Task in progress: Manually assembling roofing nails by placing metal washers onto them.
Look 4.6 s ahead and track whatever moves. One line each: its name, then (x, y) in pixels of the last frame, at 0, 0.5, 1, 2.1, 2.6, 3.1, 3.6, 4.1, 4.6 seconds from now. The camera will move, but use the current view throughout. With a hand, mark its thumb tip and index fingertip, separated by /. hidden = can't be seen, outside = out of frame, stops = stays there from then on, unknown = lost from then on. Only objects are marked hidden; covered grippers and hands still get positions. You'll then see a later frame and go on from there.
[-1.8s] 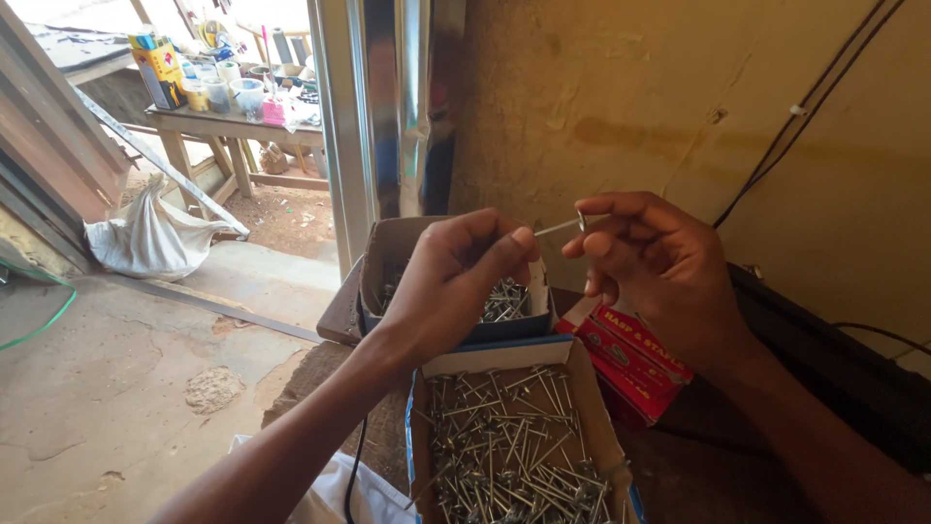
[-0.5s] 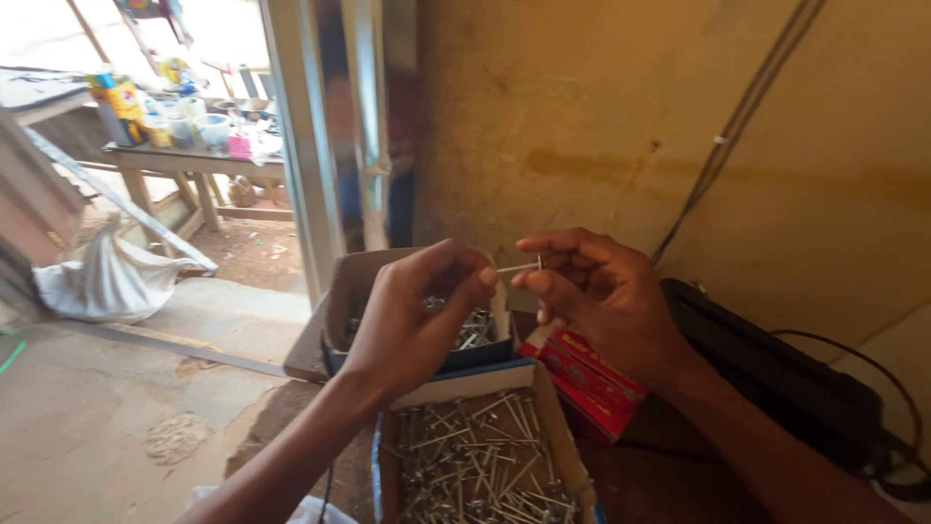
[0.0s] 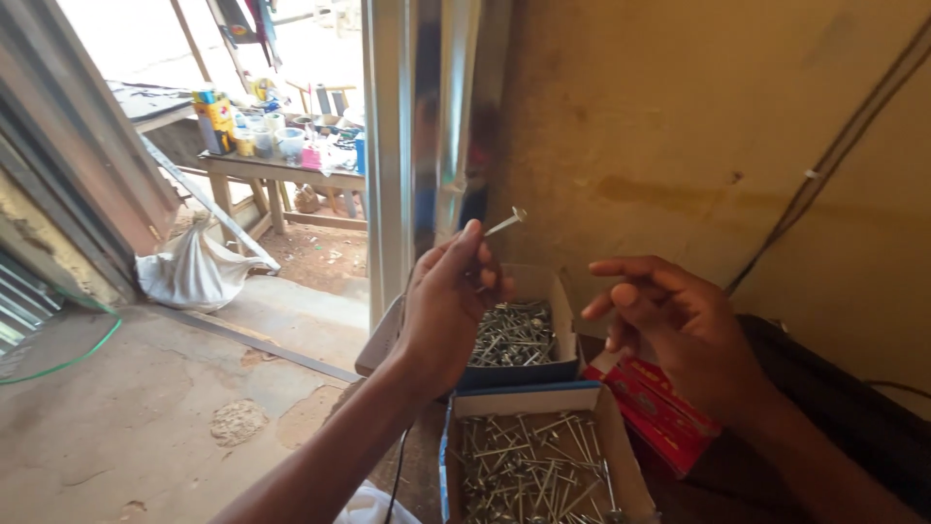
silver roofing nail with round head: (503, 224) (480, 224) (520, 220) hidden hidden hidden hidden hidden hidden
left hand: (467, 227)/(478, 261) (450, 221)/(455, 264) (491, 238)/(507, 233) (617, 499)/(604, 469) outside/(668, 521) (597, 496)/(615, 501) (629, 409)/(608, 384) (590, 318)/(567, 301) (586, 321)/(592, 302)
right hand: (624, 293)/(597, 274) (623, 293)/(594, 278) (623, 296)/(594, 282) (630, 302)/(599, 287) (628, 305)/(599, 298) (619, 305)/(593, 304) (627, 303)/(596, 303) (603, 333)/(591, 311) (604, 332)/(592, 316)

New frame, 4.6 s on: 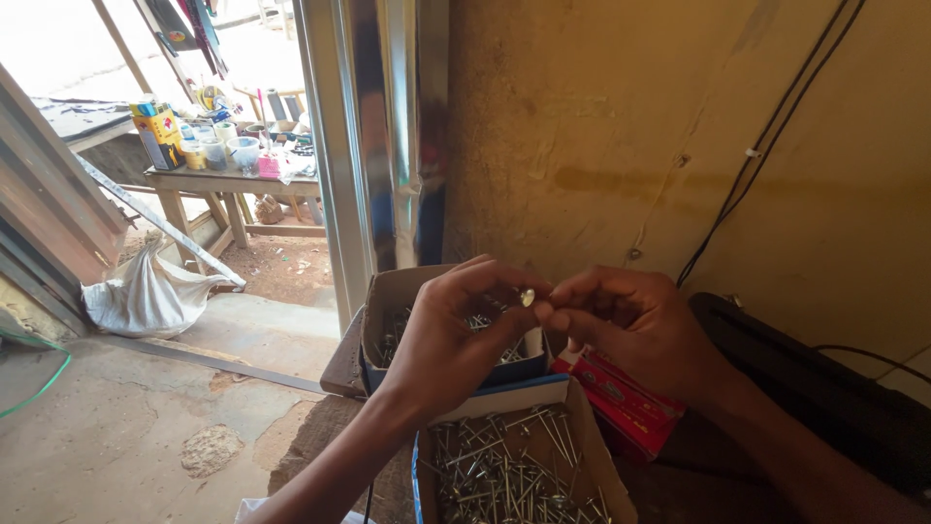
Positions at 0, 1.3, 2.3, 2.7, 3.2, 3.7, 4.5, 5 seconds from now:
silver roofing nail with round head: (532, 297) (556, 301) (544, 283) stops
left hand: (540, 314)/(544, 295) (544, 321)/(540, 276) (507, 291)/(512, 277) (509, 291)/(509, 267) (502, 284)/(504, 264) (509, 291)/(513, 267) (513, 297)/(511, 279) (505, 294)/(511, 277)
right hand: (561, 322)/(549, 308) (585, 283)/(572, 279) (578, 290)/(562, 279) stops

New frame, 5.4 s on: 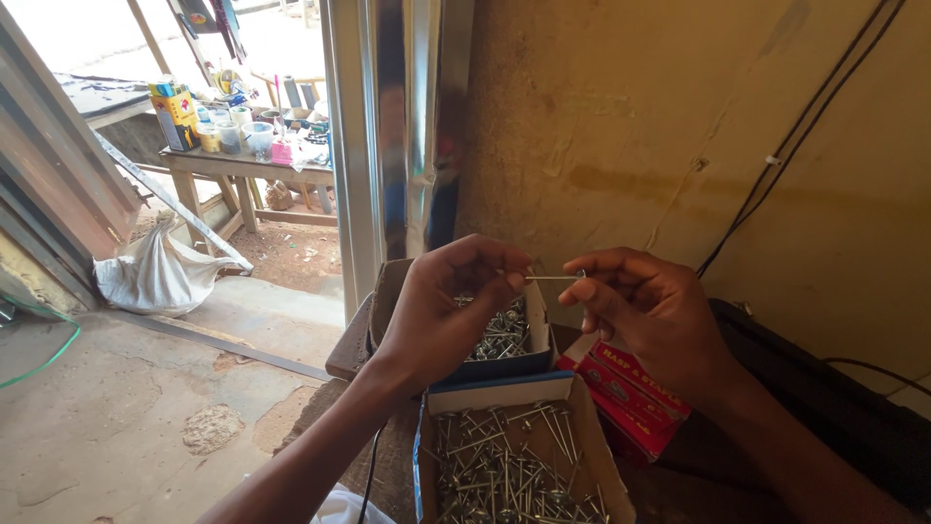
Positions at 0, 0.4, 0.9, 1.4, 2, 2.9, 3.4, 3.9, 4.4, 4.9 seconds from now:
silver roofing nail with round head: (554, 278) (555, 277) (553, 280) (550, 286) (557, 283) (560, 281) (557, 285) (561, 280) (495, 209) (464, 199)
left hand: (518, 284)/(523, 267) (519, 283)/(526, 273) (512, 280)/(526, 278) (515, 284)/(522, 290) (521, 291)/(529, 285) (529, 290)/(535, 283) (525, 291)/(534, 289) (538, 298)/(535, 288) (468, 232)/(481, 252) (432, 217)/(451, 235)

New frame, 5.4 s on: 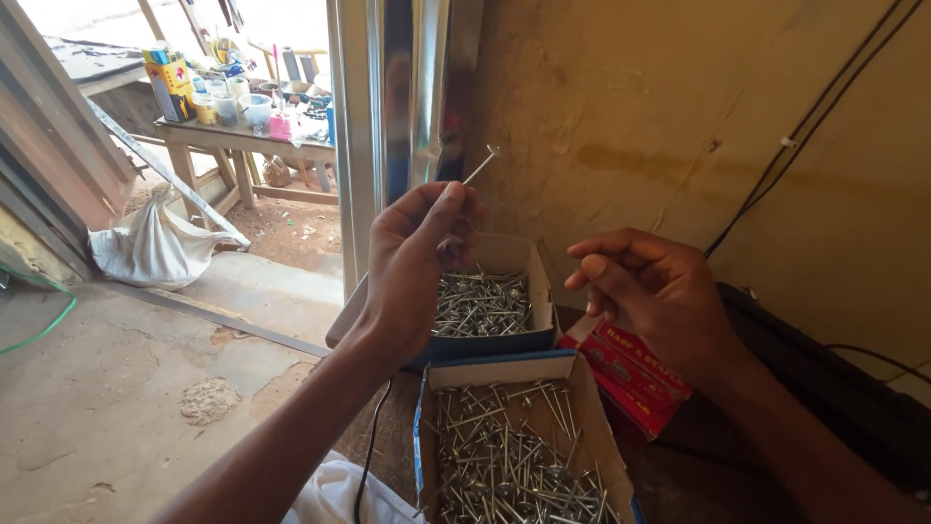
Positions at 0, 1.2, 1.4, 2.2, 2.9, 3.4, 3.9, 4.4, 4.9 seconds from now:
silver roofing nail with round head: (480, 166) (567, 265) (567, 267) (565, 266) (570, 263) (568, 265) (433, 155) (515, 195) (574, 266)
left hand: (453, 191)/(470, 206) (549, 277)/(543, 263) (547, 281)/(544, 269) (537, 255)/(530, 275) (542, 272)/(542, 263) (544, 274)/(542, 270) (425, 183)/(445, 184) (496, 219)/(501, 235) (548, 273)/(547, 269)
right hand: (593, 267)/(575, 258) (589, 277)/(579, 259) (592, 276)/(578, 261) (585, 288)/(573, 249) (586, 281)/(574, 256) (584, 286)/(572, 257) (582, 274)/(569, 245) (582, 281)/(571, 250) (582, 284)/(572, 258)

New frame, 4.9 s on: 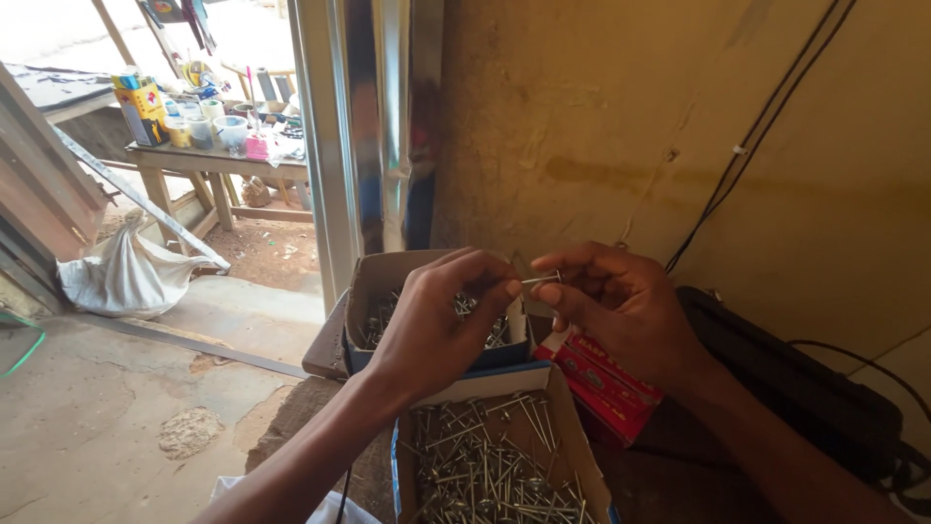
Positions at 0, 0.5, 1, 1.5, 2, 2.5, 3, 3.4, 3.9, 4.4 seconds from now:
silver roofing nail with round head: (540, 279) (521, 255) (434, 198) (535, 280) (539, 286) (505, 258) (533, 261) stops
left hand: (514, 288)/(514, 284) (497, 267)/(497, 272) (419, 219)/(436, 236) (511, 285)/(507, 289) (524, 296)/(517, 291) (494, 258)/(508, 270) (510, 272)/(528, 250) (505, 270)/(510, 252) (507, 276)/(511, 258) (512, 281)/(515, 260)
right hand: (549, 297)/(539, 271) (553, 300)/(540, 252) (550, 294)/(539, 260) (550, 299)/(541, 270) (550, 307)/(540, 281) (551, 295)/(539, 257) (569, 274)/(555, 277) (563, 283)/(549, 280) (567, 279)/(550, 280) (557, 284)/(547, 273)

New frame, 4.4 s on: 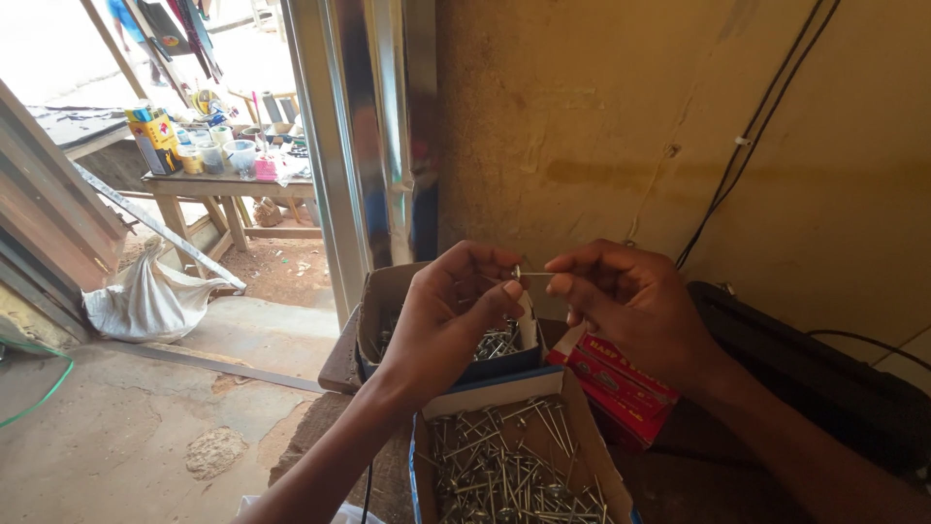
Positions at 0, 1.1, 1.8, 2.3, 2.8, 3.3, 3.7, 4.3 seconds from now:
left hand: (514, 289)/(516, 269) (506, 274)/(507, 265) (505, 274)/(511, 281) (507, 280)/(509, 270) (478, 258)/(487, 233) (500, 278)/(509, 254) (506, 269)/(519, 254) (412, 238)/(428, 235)
right hand: (560, 290)/(550, 279) (566, 285)/(558, 278) (568, 281)/(563, 282) (564, 284)/(556, 279) (568, 286)/(562, 282) (572, 285)/(567, 283) (574, 280)/(568, 282) (482, 273)/(476, 240)

